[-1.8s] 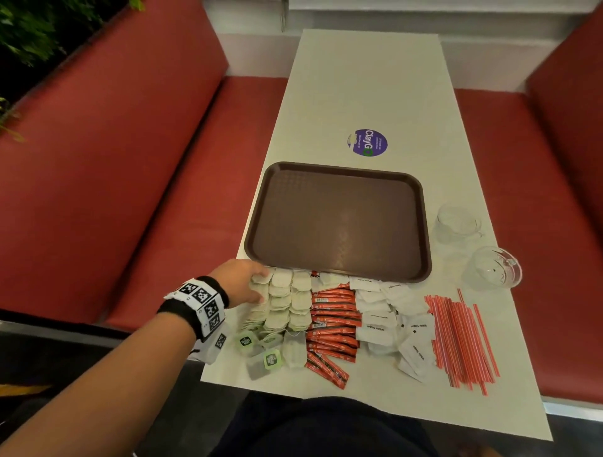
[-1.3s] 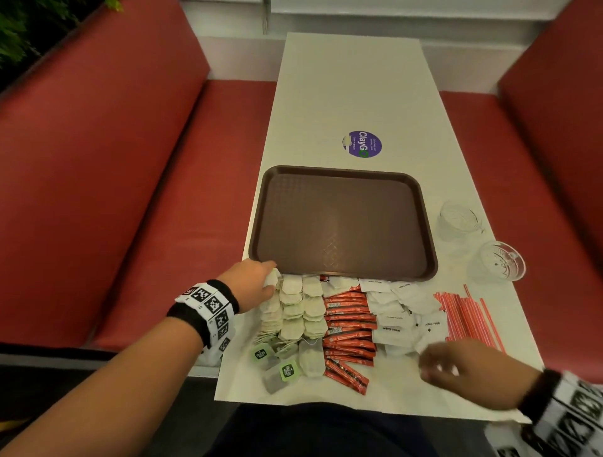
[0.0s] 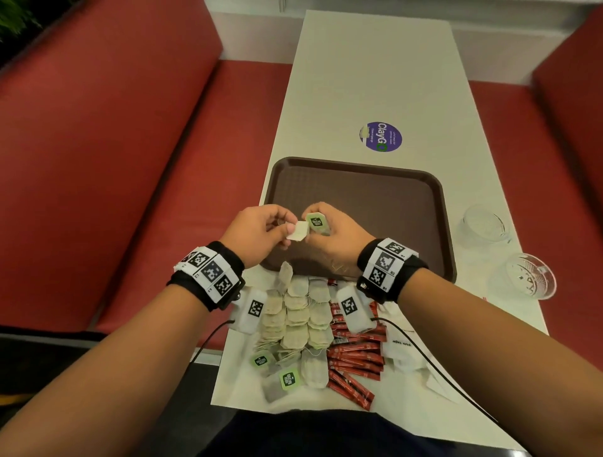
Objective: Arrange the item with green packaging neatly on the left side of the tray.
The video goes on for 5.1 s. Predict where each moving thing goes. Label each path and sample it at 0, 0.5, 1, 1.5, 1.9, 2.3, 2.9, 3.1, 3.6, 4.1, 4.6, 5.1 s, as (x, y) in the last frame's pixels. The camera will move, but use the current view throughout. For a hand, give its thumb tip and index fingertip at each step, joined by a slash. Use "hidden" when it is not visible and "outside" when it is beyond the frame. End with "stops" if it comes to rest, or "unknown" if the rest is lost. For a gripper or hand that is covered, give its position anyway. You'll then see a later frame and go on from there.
tea bag with green tag: (299, 231) (302, 220) (283, 182) (281, 180) (286, 179) stops
tea bag with green tag: (318, 222) (323, 229) (328, 262) (328, 257) (329, 244) (321, 216) (279, 186) stops
tea bag with green tag: (284, 276) (284, 276) (284, 276) (284, 276) (284, 276) (284, 276) (284, 276) (284, 276) (284, 276) (284, 276) (259, 302) (252, 297)
left hand: (292, 231)/(295, 225) (296, 213)/(301, 213) (277, 187)/(280, 180) (279, 179)/(274, 176) (292, 176)/(292, 174) (318, 210)/(318, 209) (277, 179)/(279, 176) (278, 181)/(278, 177) (298, 190)/(280, 185) (273, 276)/(275, 269) (252, 296)/(262, 290) (259, 286)/(265, 275)
right hand: (305, 237)/(304, 223) (306, 232)/(314, 240) (319, 263)/(319, 271) (322, 259)/(320, 266) (322, 239)/(323, 243) (312, 222)/(321, 226) (366, 298)/(373, 291) (376, 295)/(373, 290) (376, 293)/(372, 293) (310, 304)/(304, 290) (303, 293)/(298, 298) (294, 306)/(292, 294)

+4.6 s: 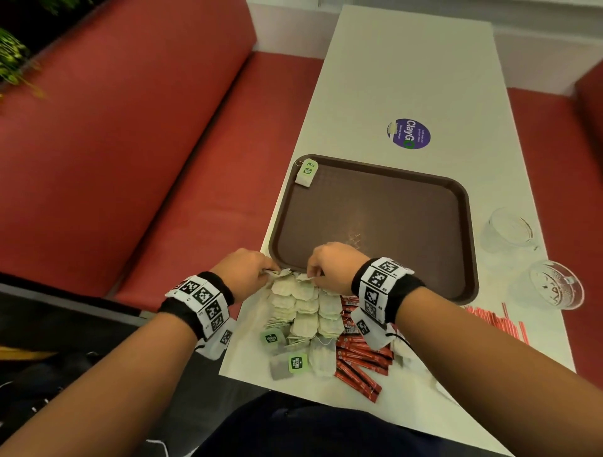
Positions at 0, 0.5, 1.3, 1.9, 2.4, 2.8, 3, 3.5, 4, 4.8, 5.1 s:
tea bag with green tag: (278, 273) (278, 260) (283, 250) (296, 238) (310, 221) (306, 183) (305, 179) (306, 181) (306, 182) (305, 174) (305, 174)
tea bag with green tag: (303, 280) (305, 280) (297, 272) (326, 235) (332, 221) (340, 203) (346, 203) (356, 192) (350, 196) (308, 164) (302, 185)
left hand: (267, 275)/(277, 271) (276, 265)/(283, 255) (279, 245)/(285, 243) (294, 233)/(300, 229) (311, 214)/(316, 212) (304, 183)/(305, 175) (305, 181)/(302, 170) (320, 167)/(302, 167) (325, 157)/(307, 165) (303, 158)/(305, 156) (299, 180)/(298, 177)
right hand: (317, 277)/(312, 282) (308, 289)/(307, 277) (307, 268)/(312, 271) (337, 240)/(323, 228) (313, 227)/(317, 228) (328, 207)/(329, 202) (338, 208)/(336, 202) (352, 193)/(349, 195) (350, 200)/(350, 192) (346, 192)/(349, 184) (347, 195)/(350, 202)

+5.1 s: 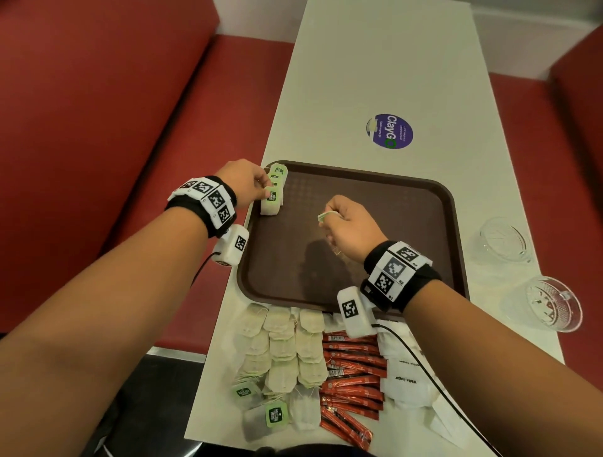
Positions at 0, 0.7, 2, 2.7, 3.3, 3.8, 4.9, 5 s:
tea bag with green tag: (328, 218) (326, 219) (268, 209) (268, 207) stops
tea bag with green tag: hidden hidden (277, 319) (277, 319) (282, 321) (294, 273) (266, 221) (266, 224)
tea bag with green tag: (312, 320) (312, 320) (312, 321) (307, 310) (307, 293) (320, 267) (317, 245) (315, 245)
left hand: (269, 193)/(268, 190) (282, 197)/(267, 188) (264, 195)/(265, 197) (295, 211)/(283, 209) (273, 321)/(280, 315) (288, 263)/(292, 264) (269, 205)/(262, 205) (275, 214)/(264, 211)
right hand: (324, 215)/(327, 223) (322, 222)/(322, 223) (312, 345)/(300, 315) (312, 305)/(315, 306) (311, 294)/(310, 285) (297, 278)/(301, 269) (307, 248)/(309, 248) (304, 250)/(307, 249)

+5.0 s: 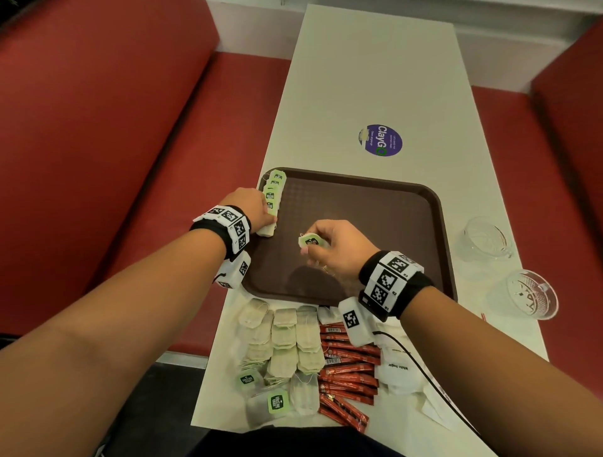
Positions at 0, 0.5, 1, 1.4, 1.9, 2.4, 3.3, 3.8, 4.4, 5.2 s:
tea bag with green tag: (312, 241) (309, 234) (276, 207) (265, 227) (268, 226) (267, 216) stops
tea bag with green tag: hidden hidden hidden hidden hidden (284, 321) (289, 285) (260, 242) (268, 229) (266, 227)
tea bag with green tag and loose string: hidden hidden (307, 318) (307, 318) (307, 327) (307, 315) (308, 278) (309, 266) (313, 266) (307, 252)
left hand: (275, 216)/(264, 214) (311, 228)/(306, 225) (271, 201)/(274, 200) (267, 220)/(268, 214) (269, 239)/(270, 223) (292, 262)/(290, 255) (287, 277)/(289, 278) (259, 237)/(261, 233) (274, 213)/(263, 206) (304, 249)/(301, 246)
right hand: (302, 247)/(305, 246) (299, 235)/(304, 237) (292, 271)/(296, 258) (303, 332)/(303, 313) (312, 345)/(301, 324) (305, 319)/(309, 316) (295, 289)/(300, 291) (302, 269)/(306, 263) (303, 268)/(306, 270) (294, 254)/(303, 256)

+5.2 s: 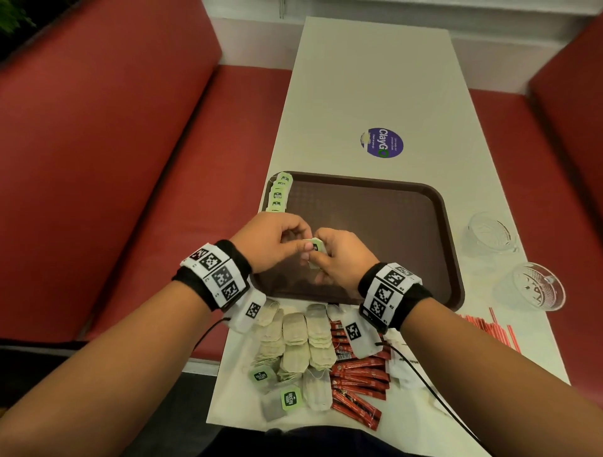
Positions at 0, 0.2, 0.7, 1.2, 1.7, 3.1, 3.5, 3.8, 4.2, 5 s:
tea bag with green tag and loose string: (317, 249) (311, 245) (266, 250) (272, 240) hidden hidden (271, 242) stops
tea bag with green tag: (263, 377) (263, 377) (263, 377) (263, 377) (263, 377) (326, 260) (278, 235) (269, 253) stops
tea bag with green tag: hidden hidden (341, 312) (349, 310) (352, 294) (345, 260) (336, 256) (330, 253) (318, 267) (303, 251)
left hand: (313, 247)/(310, 244) (307, 242)/(304, 242) (267, 241)/(266, 240) (277, 223)/(267, 216) (299, 231)/(288, 229) (319, 264)/(324, 258) (277, 233)/(277, 233) (271, 247)/(267, 245) (283, 237)/(265, 231) (305, 243)/(303, 243)
right hand: (303, 252)/(312, 254) (301, 255)/(312, 256) (337, 308)/(338, 286) (365, 310)/(359, 309) (366, 294)/(363, 296) (327, 260)/(331, 267) (324, 246)/(313, 251) (332, 257)/(312, 242) (321, 259)/(317, 255) (306, 256)/(306, 226)

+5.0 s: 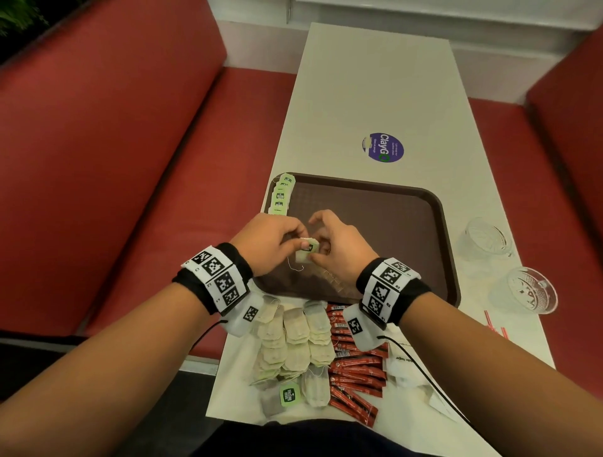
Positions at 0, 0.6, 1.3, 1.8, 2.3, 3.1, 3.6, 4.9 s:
tea bag with green tag: (306, 250) (268, 259) (274, 254) (272, 254) (272, 254) (272, 254) (272, 254) hidden
tea bag with green tag: (267, 309) (267, 309) (267, 309) (265, 312) (270, 299) (280, 264) (270, 259) (270, 261)
tea bag with green tag: hidden (317, 314) (317, 317) (315, 318) (314, 295) (313, 270) (321, 267) (289, 250)
left hand: (307, 242)/(305, 242) (268, 247)/(266, 246) (277, 266)/(278, 248) (249, 329)/(267, 303) (266, 299)/(272, 295) (275, 256)/(279, 253) (271, 253)/(271, 242) (283, 241)/(286, 239)
right hand: (308, 255)/(309, 226) (318, 315)/(312, 295) (328, 334)/(314, 315) (323, 331)/(320, 330) (316, 299)/(329, 302) (299, 274)/(299, 266) (317, 270)/(315, 271) (304, 290)/(300, 265)

